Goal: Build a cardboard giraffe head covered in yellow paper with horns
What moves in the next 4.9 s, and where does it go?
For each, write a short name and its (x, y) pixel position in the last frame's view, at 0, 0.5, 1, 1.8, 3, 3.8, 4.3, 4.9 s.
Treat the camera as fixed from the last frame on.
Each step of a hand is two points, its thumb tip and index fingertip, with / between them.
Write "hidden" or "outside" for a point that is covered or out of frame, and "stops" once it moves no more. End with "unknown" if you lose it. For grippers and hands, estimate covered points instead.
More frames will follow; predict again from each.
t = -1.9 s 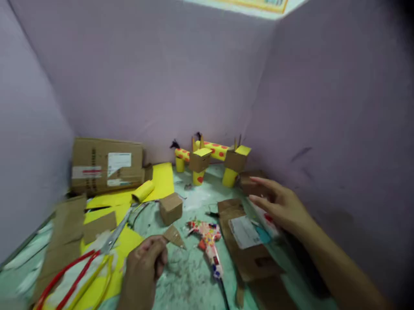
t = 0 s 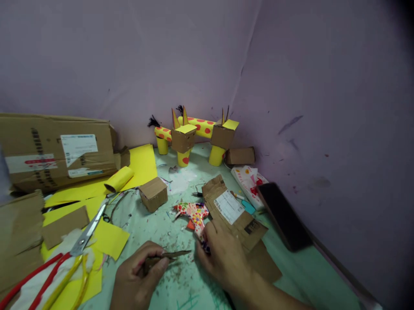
small cardboard cube: (153, 195) (153, 195) (153, 195) (153, 195) (154, 245) (152, 249) (150, 252) (148, 250)
glossy cardboard triangle: (172, 255) (173, 257) (159, 247) (148, 257) hidden hidden hidden hidden
floral hot glue gun: (196, 216) (197, 185) (181, 195) stops
flat cardboard scrap with white label: (233, 213) (236, 192) (232, 204) stops
left hand: (169, 258)/(166, 262) (168, 259)/(166, 264) (160, 248)/(159, 256) (142, 239)/(142, 226) (155, 265)/(157, 241) (155, 267)/(156, 245) (158, 271)/(147, 251) (154, 275)/(145, 233)
right hand: (201, 242)/(202, 241) (203, 200)/(204, 201) (180, 254)/(178, 233) (168, 225)/(171, 202) (164, 259)/(158, 242) (163, 261)/(158, 247) (167, 260)/(166, 247) (167, 260)/(174, 218)

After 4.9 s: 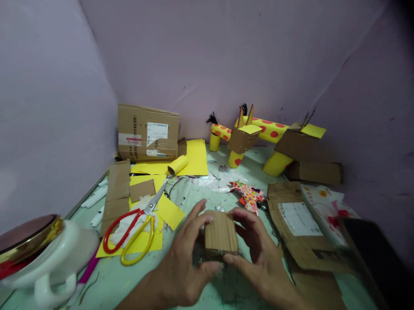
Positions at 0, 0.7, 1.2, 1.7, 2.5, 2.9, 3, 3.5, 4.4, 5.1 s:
small cardboard cube: (221, 235) (210, 191) (210, 191) (210, 191) (210, 194) (218, 192) (223, 194) (223, 194) (197, 206) (201, 203)
yellow paper strip: (169, 211) (166, 201) (215, 220) (223, 196) (165, 148) (167, 152) (170, 152) (173, 152) (209, 172) (197, 179)
left hand: (211, 258)/(209, 217) (168, 213)/(175, 215) (186, 248)/(201, 245) (202, 207)/(196, 225) (149, 169)/(142, 174) (148, 166)/(141, 172) (150, 166)/(142, 171) (155, 167)/(156, 173) (177, 183)/(180, 195) (182, 180)/(178, 186)
right hand: (224, 250)/(233, 215) (212, 209)/(227, 182) (219, 208)/(214, 208) (229, 186)/(226, 185) (202, 205)/(214, 179) (231, 175)/(222, 178) (234, 179)/(225, 182) (233, 182)/(214, 182) (198, 219)/(201, 187) (205, 218)/(203, 188)

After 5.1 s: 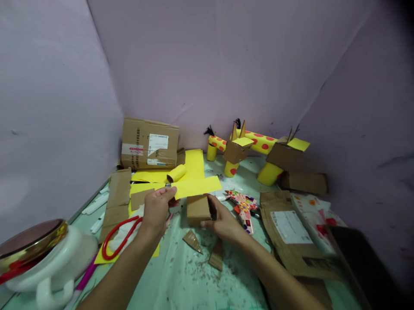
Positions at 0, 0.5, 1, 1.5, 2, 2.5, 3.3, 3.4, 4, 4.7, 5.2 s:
small cardboard cube: (199, 210) (201, 211) (201, 210) (204, 210) (198, 209) (192, 216) (204, 207) (203, 208) stops
yellow paper strip: (194, 187) (191, 185) (180, 177) (174, 172) (194, 174) (194, 183) (199, 191) (200, 191) (198, 186) (201, 202) (201, 204)
left hand: (181, 188)/(177, 193) (177, 187)/(173, 191) (165, 181)/(162, 185) (157, 177)/(155, 183) (173, 185)/(176, 184) (177, 194)/(179, 189) (183, 201)/(182, 202) (183, 201)/(183, 202) (178, 186)/(174, 192) (189, 194)/(184, 201) (186, 202)/(182, 204)
right hand: (202, 225)/(200, 196) (211, 230)/(211, 194) (206, 224)/(201, 193) (223, 222)/(208, 190) (199, 224)/(208, 183) (192, 238)/(193, 198) (211, 211)/(205, 188) (205, 215)/(203, 191) (233, 196)/(228, 195) (215, 198)/(213, 189) (219, 200)/(212, 189)

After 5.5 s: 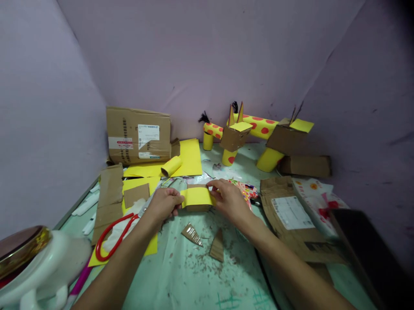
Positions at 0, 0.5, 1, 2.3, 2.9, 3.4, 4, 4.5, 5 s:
yellow paper strip: (197, 196) (200, 195) (198, 196) (201, 196) (201, 197) (203, 196) (217, 173) (224, 226) (206, 252)
left hand: (185, 198)/(181, 202) (189, 193)/(185, 198) (189, 194)/(185, 199) (190, 194)/(185, 200) (190, 195)/(185, 200) (189, 194)/(186, 201) (146, 181)/(133, 206) (193, 215)/(185, 184) (188, 192)/(185, 182)
right hand: (215, 193)/(206, 188) (219, 194)/(210, 187) (216, 195)/(209, 191) (210, 196)/(212, 195) (212, 195)/(211, 195) (213, 194)/(213, 198) (232, 177)/(234, 180) (235, 219)/(242, 223) (216, 231)/(214, 223)

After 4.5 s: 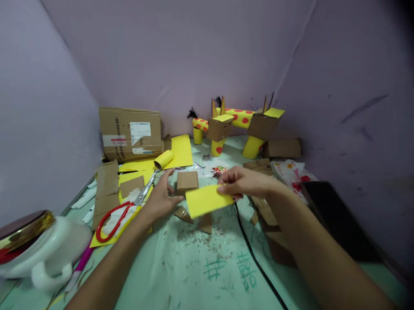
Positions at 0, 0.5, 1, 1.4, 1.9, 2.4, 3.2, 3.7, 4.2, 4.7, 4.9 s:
small cardboard cube: (187, 183) (181, 181) (188, 176) (192, 172) (188, 187) (188, 188) (187, 193) stops
yellow paper strip: (208, 200) (196, 227) (196, 227) (196, 227) (196, 227) (196, 227) (196, 228) (192, 198) (193, 184) stops
left hand: (183, 196)/(175, 171) (177, 176)/(176, 170) (190, 190)/(179, 169) (192, 191)/(176, 169) (189, 195)/(186, 175) (187, 198)/(180, 171) (176, 230)/(180, 229) (175, 192)/(170, 197) unknown
right hand: (216, 191)/(222, 195) (202, 206)/(201, 201) (193, 188)/(194, 164) (192, 187)/(199, 158) (192, 200)/(191, 170) (192, 201)/(190, 173) (211, 217)/(201, 212) (210, 188)/(209, 192) (210, 176)/(207, 177) (210, 178)/(207, 177) (201, 181)/(200, 176)

